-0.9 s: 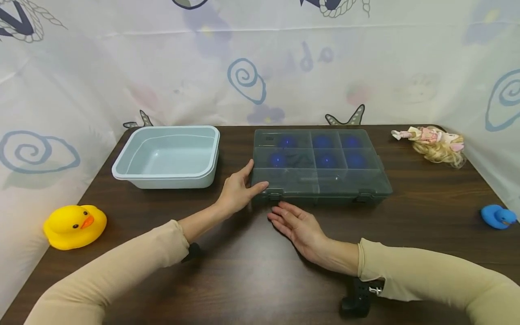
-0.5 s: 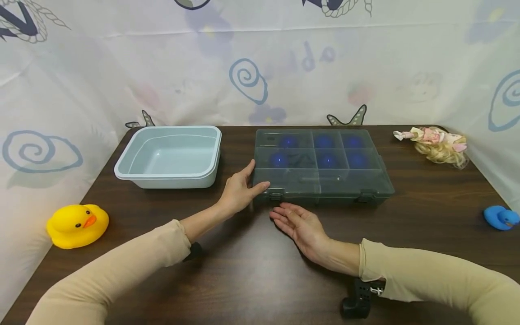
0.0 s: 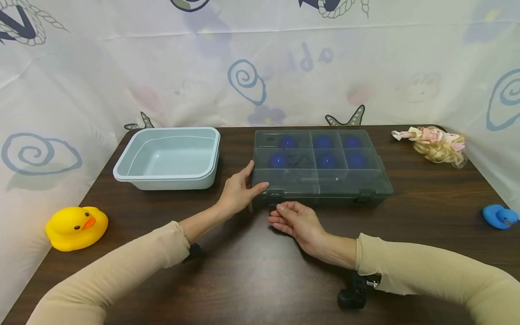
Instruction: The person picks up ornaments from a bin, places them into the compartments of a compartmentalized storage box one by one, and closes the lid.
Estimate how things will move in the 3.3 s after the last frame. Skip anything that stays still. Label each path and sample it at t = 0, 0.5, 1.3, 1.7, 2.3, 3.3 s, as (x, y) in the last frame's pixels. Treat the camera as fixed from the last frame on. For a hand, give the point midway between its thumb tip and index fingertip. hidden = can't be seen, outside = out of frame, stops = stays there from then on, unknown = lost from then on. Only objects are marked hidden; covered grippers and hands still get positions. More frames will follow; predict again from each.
left hand: (253, 171) (252, 172) (268, 163) (339, 179) (350, 185) (349, 185)
right hand: (271, 207) (268, 200) (291, 207) (345, 206) (360, 204) (359, 206)

